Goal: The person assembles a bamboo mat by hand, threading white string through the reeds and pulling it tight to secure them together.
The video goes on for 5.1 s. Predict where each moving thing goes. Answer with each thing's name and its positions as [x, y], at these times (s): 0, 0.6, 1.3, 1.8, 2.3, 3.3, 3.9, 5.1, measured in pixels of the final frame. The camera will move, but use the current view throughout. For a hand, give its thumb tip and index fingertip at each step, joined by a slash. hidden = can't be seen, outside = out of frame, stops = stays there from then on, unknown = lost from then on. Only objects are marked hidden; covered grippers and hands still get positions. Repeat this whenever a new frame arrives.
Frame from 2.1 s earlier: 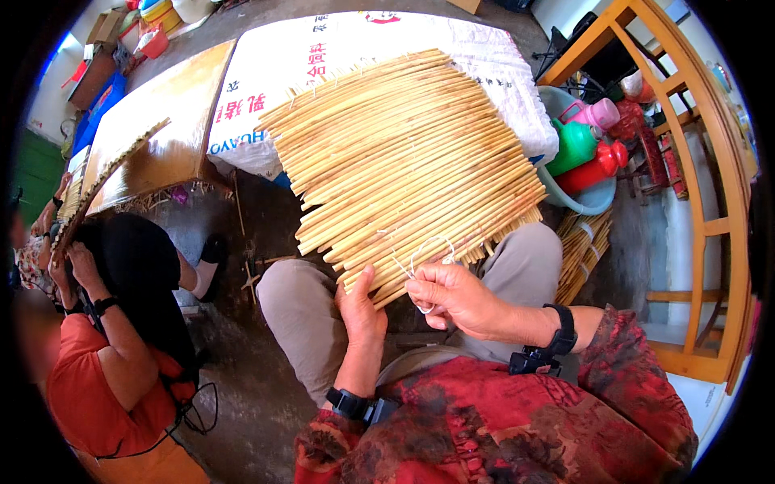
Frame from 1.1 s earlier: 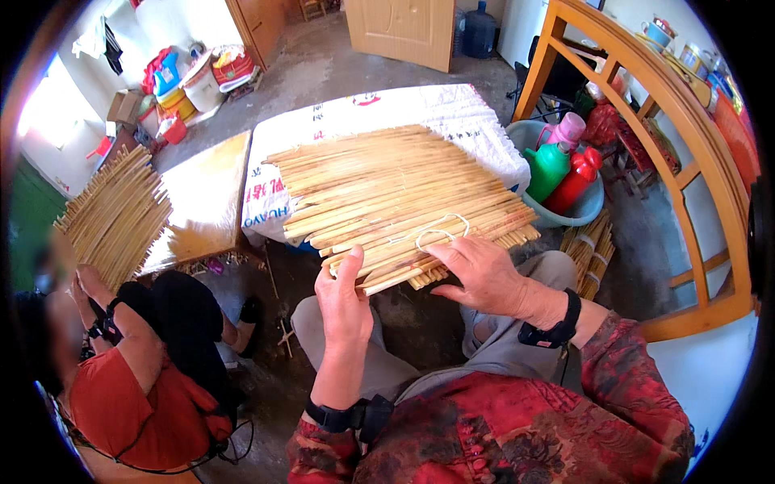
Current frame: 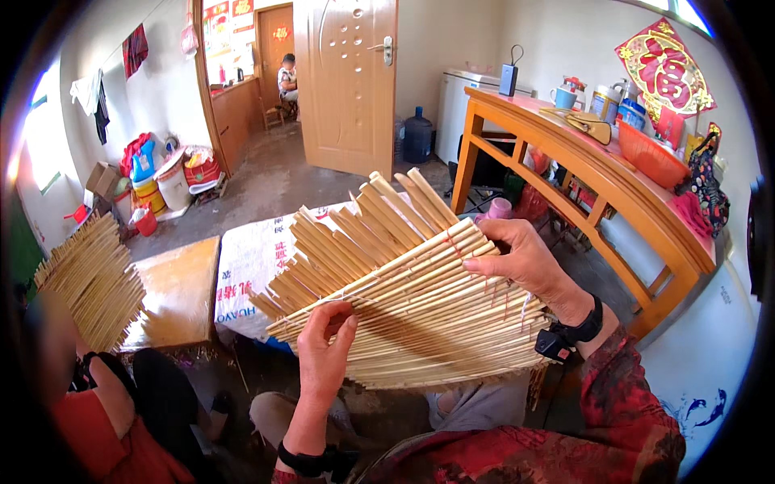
bamboo reed mat: [406, 290] [390, 318] [369, 375] [389, 408] [365, 421] stops
white string: [526, 309] [474, 308] [440, 365] [417, 396] [391, 391] [353, 380] [353, 383] [346, 381]
left hand: [353, 321]/[348, 309] [325, 329]/[310, 312] [349, 376]/[341, 363] [345, 450]/[342, 435] [346, 471]/[344, 464] [347, 476]/[346, 472] [348, 482]/[349, 475] [347, 475]/[346, 470]
right hand: [468, 265]/[462, 249] [417, 285]/[419, 274] [381, 363]/[371, 355] [420, 313]/[408, 318] unknown

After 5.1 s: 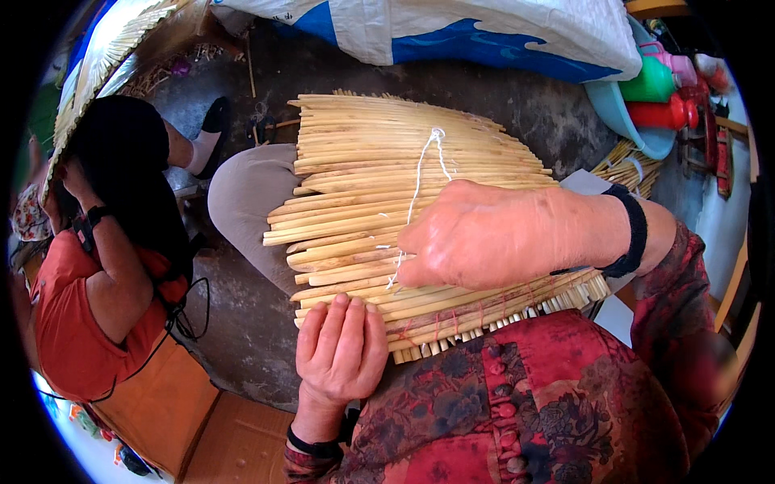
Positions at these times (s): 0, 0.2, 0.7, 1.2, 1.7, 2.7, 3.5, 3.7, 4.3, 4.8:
bamboo reed mat: [424, 218] [422, 222] [440, 207] [433, 72] [394, 143] [253, 326] [695, 199] [636, 104] [579, 88] [597, 79]
white string: [435, 143] [431, 148] [457, 149] [450, 134] [445, 122] [425, 264] [619, 340] [620, 249] [596, 189] [592, 181]
left hand: [370, 325]/[370, 313] [369, 322]/[370, 313] [369, 287]/[369, 262] [391, 128]/[318, 73] [330, 116]/[310, 95] [117, 373]/[61, 254] [575, 431]/[735, 313] [557, 169]/[572, 57] [531, 86]/[504, 37] [588, 64]/[548, 30]
right hand: [439, 278]/[433, 272] [428, 290]/[428, 280] [512, 299]/[508, 289] [505, 182]/[496, 168] [485, 151]/[470, 152] [554, 199]/[538, 178] [727, 231]/[736, 183] [667, 144]/[660, 129] [560, 139]/[558, 127] [552, 171]/[558, 155]

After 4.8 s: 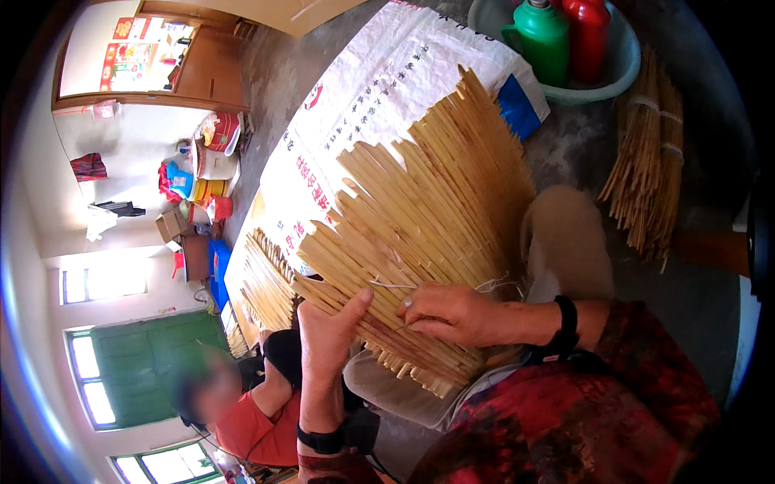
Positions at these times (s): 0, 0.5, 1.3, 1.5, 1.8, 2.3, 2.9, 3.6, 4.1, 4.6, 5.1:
bamboo reed mat: [424, 236] [421, 240] [424, 245] [424, 241] [428, 242] [432, 249] [430, 248] [439, 250] [544, 262] [539, 304] [544, 293]
white string: [490, 284] [387, 285] [390, 288] [392, 286] [395, 290] [404, 290] [403, 289] [420, 293] hidden hidden hidden
left hand: [369, 294]/[361, 280] [371, 294]/[365, 284] [379, 307]/[377, 298] [381, 305]/[378, 296] [386, 309]/[381, 300] [394, 309]/[386, 304] [390, 306]/[381, 300] [408, 312]/[390, 300] [504, 348]/[483, 336] [514, 363]/[486, 353] [530, 373]/[521, 360]
right hand: [415, 331]/[412, 323] [414, 299]/[406, 289] [415, 301]/[401, 291] [418, 300]/[404, 290] [426, 304]/[411, 296] [432, 306]/[420, 297] [424, 303]/[414, 293] [445, 311]/[438, 301] [536, 354]/[528, 339] [557, 372]/[552, 353] [609, 368]/[600, 356]

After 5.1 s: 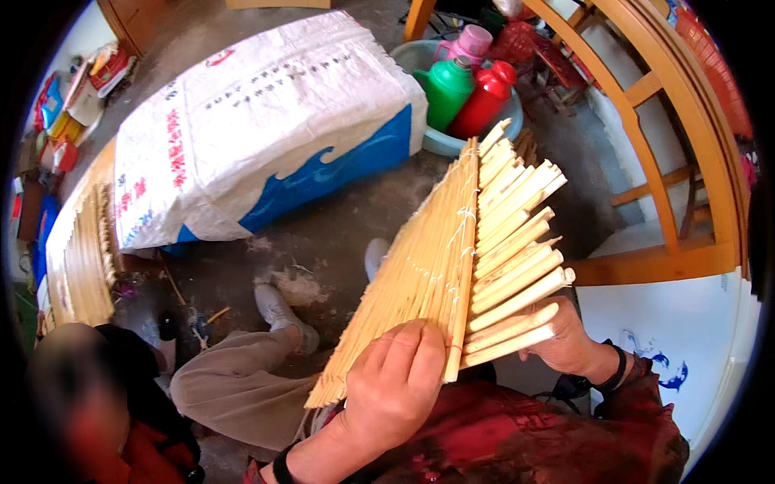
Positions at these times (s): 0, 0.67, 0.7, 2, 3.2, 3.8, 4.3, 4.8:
bamboo reed mat: [448, 260] [449, 262] [448, 262] [450, 258] [453, 235] stops
left hand: [434, 352]/[432, 329] [462, 347]/[449, 333] [460, 347]/[447, 333] [464, 343]/[449, 330] [445, 326]/[445, 317] [450, 324]/[451, 312] [455, 330]/[452, 323] [464, 335]/[460, 316]
right hand: [510, 338]/[497, 330] [531, 354]/[518, 323] [531, 353]/[517, 323] [537, 341]/[518, 313] [494, 317]/[475, 304] [510, 320]/[487, 305] [507, 318]/[481, 302] [512, 323]/[491, 296]

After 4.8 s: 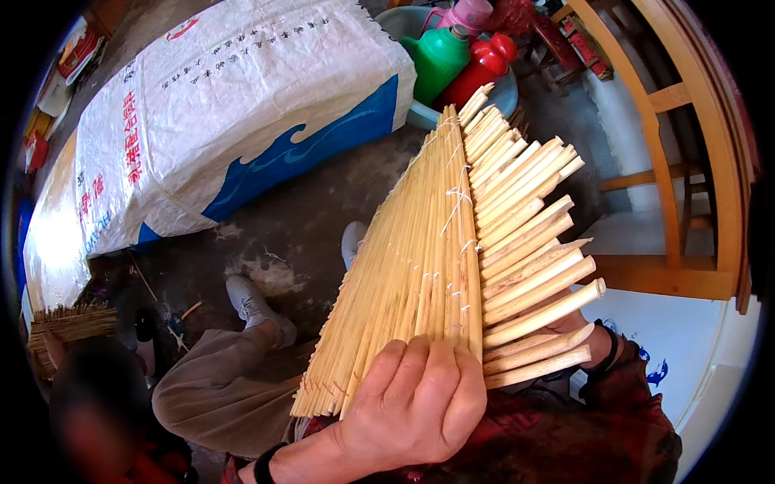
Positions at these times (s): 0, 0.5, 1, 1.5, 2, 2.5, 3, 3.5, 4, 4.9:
bamboo reed mat: [446, 252] [441, 266] [441, 259] [464, 238] [376, 233] [253, 286] [232, 356] [227, 351] [222, 349] [202, 354]
white string: hidden hidden hidden hidden [378, 281] [244, 319] hidden hidden hidden hidden
left hand: [455, 374]/[452, 355] [449, 392]/[462, 354] [438, 382]/[457, 344] [425, 347]/[450, 315] [231, 288]/[236, 202] [195, 295]/[149, 244] [193, 373]/[185, 368] [218, 397]/[208, 388] [218, 398]/[211, 391] [184, 368]/[168, 360]
right hand: [504, 343]/[484, 315] [527, 340]/[514, 308] [517, 331]/[501, 299] [507, 290]/[484, 280] [513, 167]/[549, 75] [293, 269]/[295, 244] [295, 422]/[291, 387] [229, 378]/[230, 370] [198, 376]/[213, 371] [191, 345]/[181, 334]

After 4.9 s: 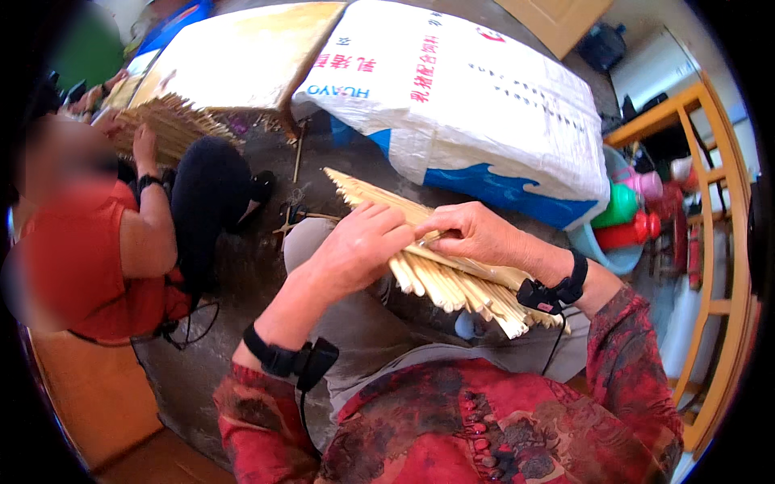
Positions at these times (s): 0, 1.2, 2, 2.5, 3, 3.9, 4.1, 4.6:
bamboo reed mat: [436, 264] [416, 230] [418, 209] [410, 223] [404, 232] [397, 237] [379, 244] [411, 238]
white string: hidden [415, 229] [403, 204] [372, 215] [381, 225] [371, 198] [380, 218] [407, 229]
left hand: [390, 260]/[400, 244] [422, 209]/[414, 192] [386, 220]/[393, 219] [310, 195]/[320, 168] [388, 290]/[380, 280] [354, 210]/[335, 186] [352, 199]/[356, 195] [338, 210]/[367, 212]
right hand: [429, 250]/[419, 237] [445, 239]/[445, 199] [444, 191]/[448, 174] [433, 191]/[442, 172] [429, 195]/[436, 176] [407, 217]/[419, 191] [389, 236]/[402, 208] [406, 208]/[400, 190]

